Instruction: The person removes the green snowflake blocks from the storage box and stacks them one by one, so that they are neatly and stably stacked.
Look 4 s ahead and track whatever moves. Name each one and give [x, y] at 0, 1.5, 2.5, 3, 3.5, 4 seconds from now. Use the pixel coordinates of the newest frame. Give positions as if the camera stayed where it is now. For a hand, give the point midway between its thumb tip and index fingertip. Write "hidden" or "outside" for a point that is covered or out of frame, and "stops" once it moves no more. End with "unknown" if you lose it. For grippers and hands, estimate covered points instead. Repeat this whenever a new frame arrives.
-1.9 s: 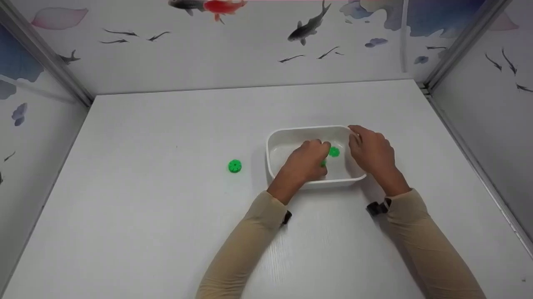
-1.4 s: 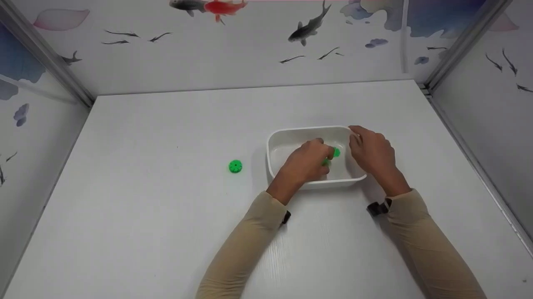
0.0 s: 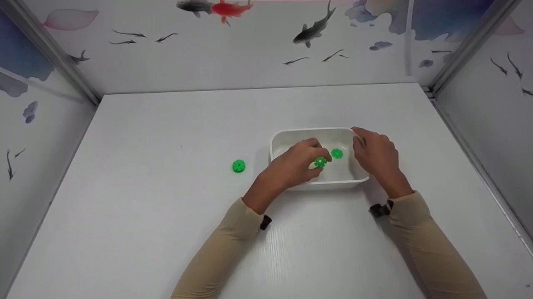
green snowflake block: [320, 162] [281, 165] [248, 165] [237, 163] stops
left hand: [329, 167] [291, 169] [258, 169] [247, 166] stops

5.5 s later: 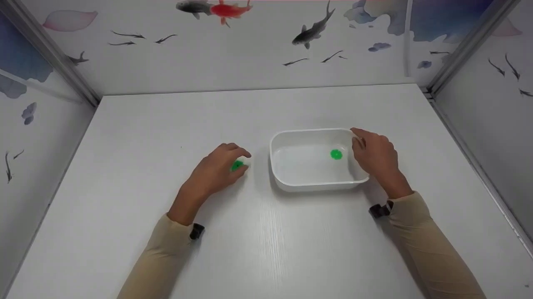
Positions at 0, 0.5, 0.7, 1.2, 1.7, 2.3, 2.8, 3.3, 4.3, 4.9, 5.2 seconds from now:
left hand: [253, 164] [266, 163] [270, 163] [286, 153] [303, 141] [323, 124] [338, 119] [344, 116] [353, 133] [350, 145] [346, 153]

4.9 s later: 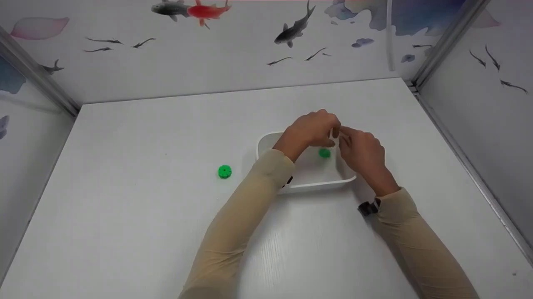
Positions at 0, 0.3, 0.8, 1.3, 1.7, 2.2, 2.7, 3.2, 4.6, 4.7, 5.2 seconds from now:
green snowflake block: [325, 153] [325, 153] [325, 153] [325, 153] [327, 152] [329, 152] [329, 148] [328, 144] [292, 153] [286, 153] [254, 153]
left hand: [337, 143] [334, 151] [330, 153] [332, 150] [333, 151] [332, 152] [331, 154] [330, 152] [302, 158] [297, 158] [264, 157]

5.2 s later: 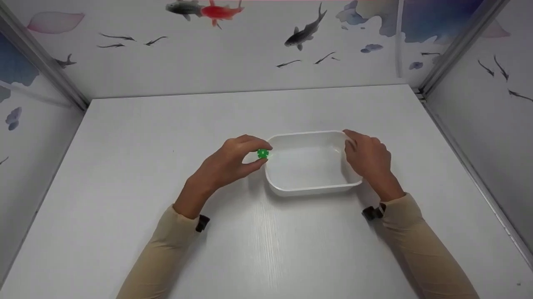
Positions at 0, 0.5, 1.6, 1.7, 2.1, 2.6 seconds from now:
green snowflake block: [262, 153] [238, 159] [231, 167] stops
left hand: [272, 158] [249, 163] [242, 171] stops

